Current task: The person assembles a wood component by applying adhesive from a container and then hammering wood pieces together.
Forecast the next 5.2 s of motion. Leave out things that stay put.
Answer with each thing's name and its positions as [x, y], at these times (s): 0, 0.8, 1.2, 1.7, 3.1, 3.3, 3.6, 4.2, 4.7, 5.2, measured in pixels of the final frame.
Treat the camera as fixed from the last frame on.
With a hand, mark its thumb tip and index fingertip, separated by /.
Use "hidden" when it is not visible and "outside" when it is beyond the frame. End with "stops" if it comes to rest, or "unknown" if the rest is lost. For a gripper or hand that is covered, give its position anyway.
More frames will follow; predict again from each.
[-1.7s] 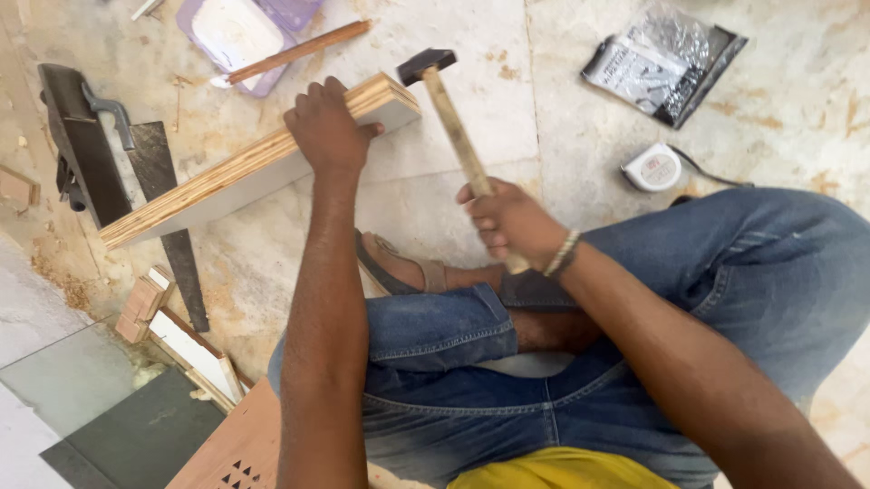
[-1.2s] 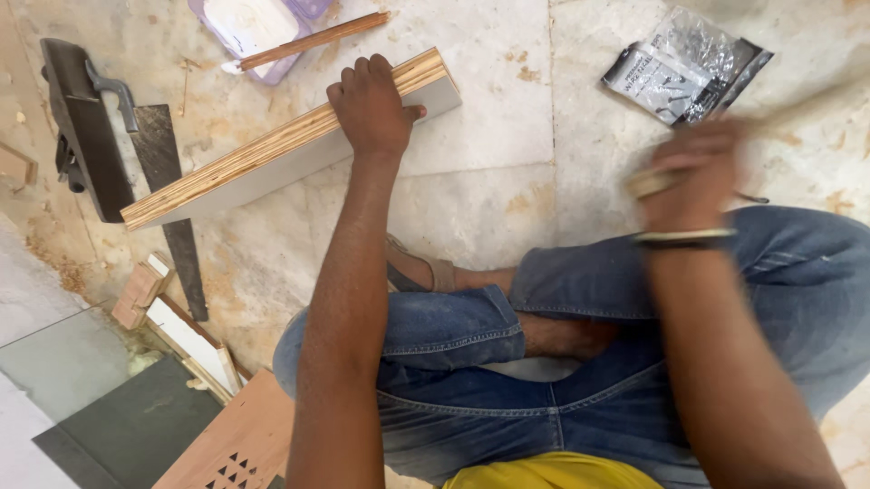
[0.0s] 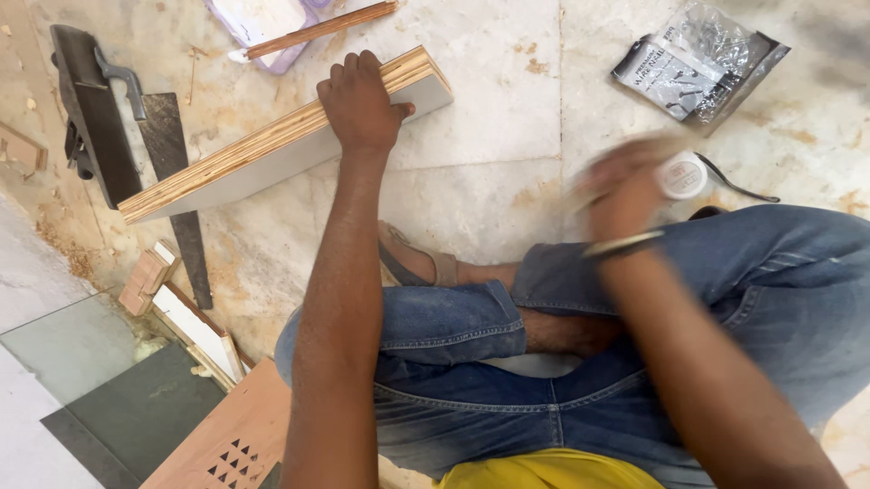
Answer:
wooden-handled hammer: [549, 131] [638, 113] [550, 205] [556, 119] [629, 118] stops
thick white laminated plywood panel: [285, 143] [277, 147] [274, 148] [257, 151] [358, 157] [361, 158] [356, 155] [363, 151] [393, 106] [403, 110]
left hand: [412, 108]/[376, 77] [406, 111]/[370, 77] [404, 112]/[371, 76] [397, 101]/[386, 67] [404, 172]/[387, 143] [407, 172]/[389, 142] [407, 168]/[392, 132] [402, 164]/[389, 131] [397, 95]/[404, 77] [447, 122]/[440, 93]
right hand: [598, 143]/[583, 153] [628, 113]/[623, 119] [544, 175]/[536, 182] [554, 188]/[559, 178] [447, 166]/[427, 117] [449, 164]/[431, 120] [448, 157]/[426, 115] [450, 158]/[427, 120] [469, 125]/[482, 89] [459, 135]/[451, 77]

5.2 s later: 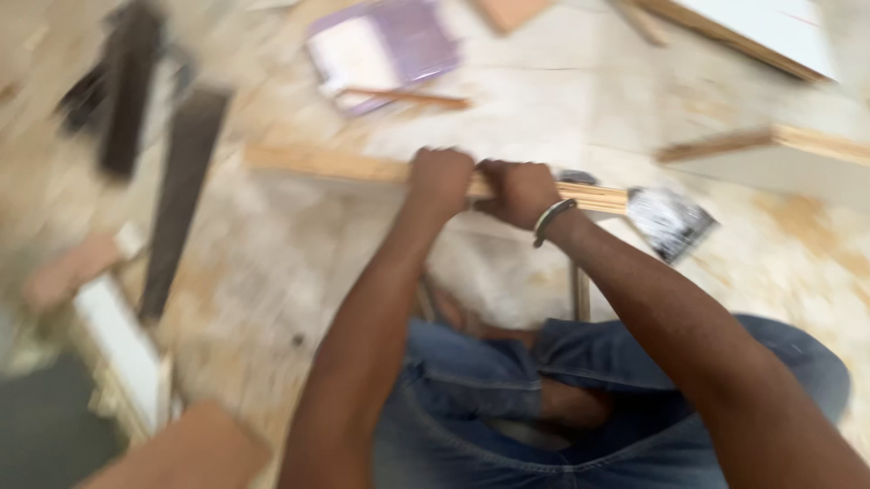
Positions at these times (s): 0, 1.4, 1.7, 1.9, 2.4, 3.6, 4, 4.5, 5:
thick white laminated plywood panel: [435, 183] hidden [803, 174] [816, 184] outside outside [838, 216] [822, 218] outside
left hand: [461, 203]/[461, 182] [669, 209]/[634, 153] [667, 227]/[650, 185] [660, 229]/[646, 187] [651, 254]/[643, 226] [648, 250]/[647, 210] [672, 201]/[654, 174] [702, 204]/[688, 172] [795, 219]/[805, 183]

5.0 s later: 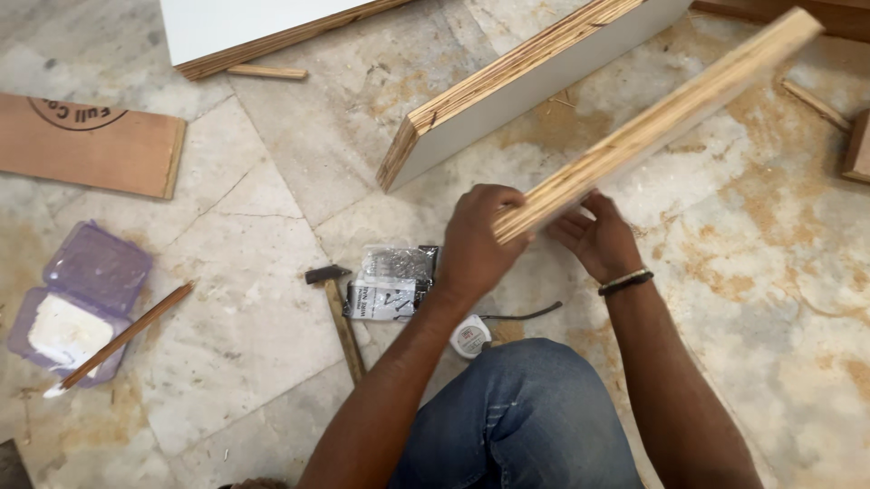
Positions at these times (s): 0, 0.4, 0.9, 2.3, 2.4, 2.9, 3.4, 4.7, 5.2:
thick white laminated plywood panel: [646, 136] [622, 135] [602, 90] [545, 96] [537, 98] [529, 105] [522, 109] [579, 83] [570, 94]
thick white laminated plywood panel: [530, 84] [530, 84] [556, 57] [524, 67] [516, 68] [502, 82] [494, 92] [561, 53] [547, 69]
left hand: [530, 238]/[513, 200] [496, 205]/[491, 180] [510, 132]/[463, 67] [457, 171]/[398, 149] [455, 172]/[396, 150] [462, 175]/[397, 153] [470, 180]/[410, 156] [479, 170]/[414, 127] [482, 215]/[422, 181]
right hand: [594, 194]/[571, 196] [607, 134]/[553, 145] [565, 89]/[556, 111] [440, 127]/[449, 114] [439, 129]/[447, 114] [451, 128]/[446, 115] [445, 128]/[448, 112] [449, 123]/[456, 103] [461, 127]/[463, 114]

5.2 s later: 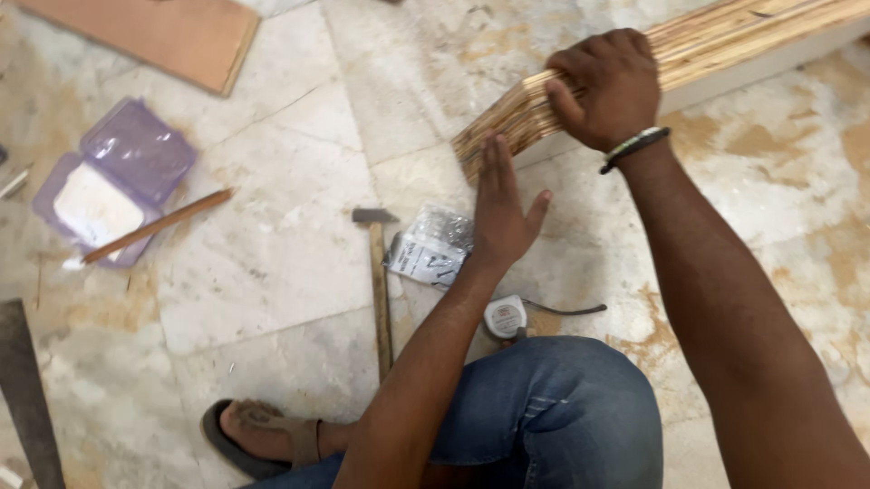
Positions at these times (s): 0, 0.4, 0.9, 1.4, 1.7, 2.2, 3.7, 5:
thick white laminated plywood panel: [693, 75] [646, 87] [648, 83] [687, 90] [509, 170] stops
thick white laminated plywood panel: [680, 38] [628, 57] [625, 51] [676, 48] [484, 153] stops
angle-cut plywood board with one white face: outside outside outside outside outside outside outside [222, 251]
angle-cut plywood board with knot marks: hidden hidden hidden hidden outside outside outside [163, 249]
left hand: [548, 192]/[495, 139] [492, 189]/[442, 131] [500, 187]/[457, 138] [498, 243]/[457, 200] [377, 315]/[354, 289] [375, 304]/[360, 277] [381, 108]/[362, 93] [178, 337]/[90, 289]
right hand: [556, 86]/[561, 72] [571, 94]/[565, 88] [571, 87]/[568, 80] [561, 94]/[576, 70] [575, 185]/[586, 151] [494, 230]/[497, 207] [503, 8]/outside [294, 290]/[262, 236]

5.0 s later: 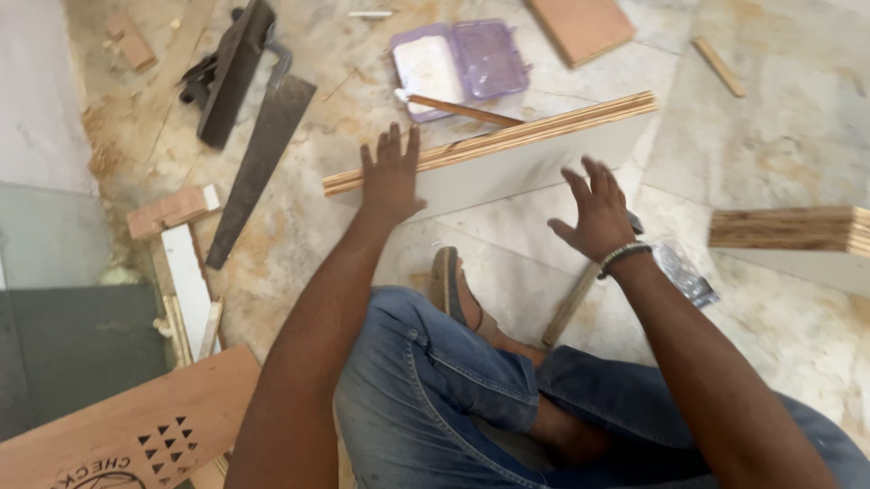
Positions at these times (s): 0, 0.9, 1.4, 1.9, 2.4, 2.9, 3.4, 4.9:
wooden-handled hammer: [582, 285] [582, 285] [582, 285] [594, 278] [665, 259] [711, 230] [678, 206] [681, 178]
angle-cut plywood board with one white face: [503, 166] [537, 207] [521, 203] [494, 194] [486, 190] [512, 184] [512, 184] [510, 207]
angle-cut plywood board with knot marks: [492, 136] [476, 125] [476, 125] [476, 125] [476, 125] [476, 125] [479, 131] [503, 125]
left hand: [424, 207]/[414, 131] [442, 282]/[422, 244] [430, 260]/[403, 211] [421, 211]/[398, 198] [396, 259]/[359, 215] [441, 199]/[419, 151] [525, 144]/[492, 91] [564, 228]/[523, 172]
right hand: [552, 227]/[566, 172] [560, 225]/[567, 208] [551, 250]/[549, 224] [560, 276]/[605, 254] [660, 251]/[654, 232] [706, 224]/[692, 233] [678, 213]/[674, 200] [685, 195]/[678, 191]

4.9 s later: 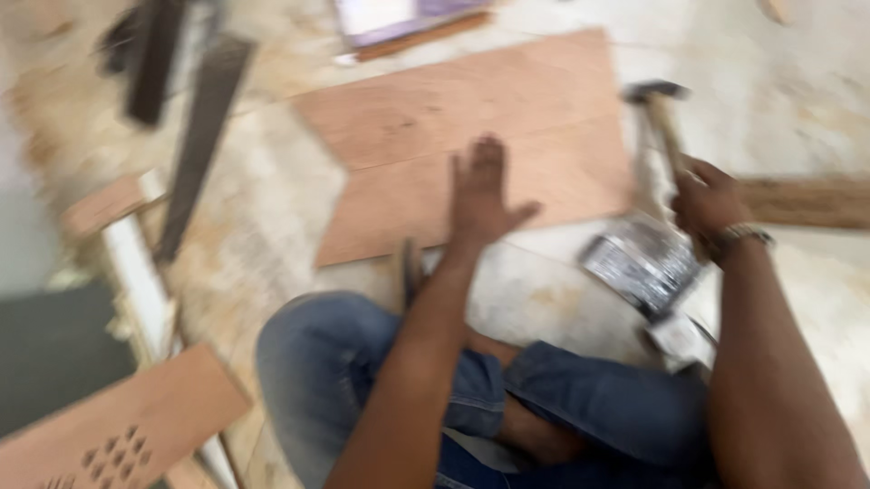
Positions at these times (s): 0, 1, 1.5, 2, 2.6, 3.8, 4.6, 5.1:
wooden-handled hammer: [676, 156] [672, 170] [665, 164] [672, 164] [670, 178] [639, 158] [623, 174] [623, 174]
angle-cut plywood board with one white face: [476, 187] [482, 192] [471, 197] [475, 196] [464, 188] [447, 203] stops
purple plastic glue container with hinged lid: [408, 18] [408, 18] [408, 18] [408, 18] [408, 18] [328, 30] [460, 147] [312, 70]
left hand: [539, 208]/[498, 144] [545, 196]/[507, 140] [531, 197]/[490, 142] [527, 195]/[489, 147] [537, 190]/[504, 139] [256, 47]/[272, 54] [303, 103]/[336, 91] [291, 47]/[286, 25]
right hand: [679, 176]/[674, 169] [685, 187]/[685, 175] [672, 183]/[673, 170] [675, 188]/[670, 173] [681, 204]/[678, 204] [638, 188]/[668, 166] [551, 186]/[564, 171] [590, 216]/[600, 197]

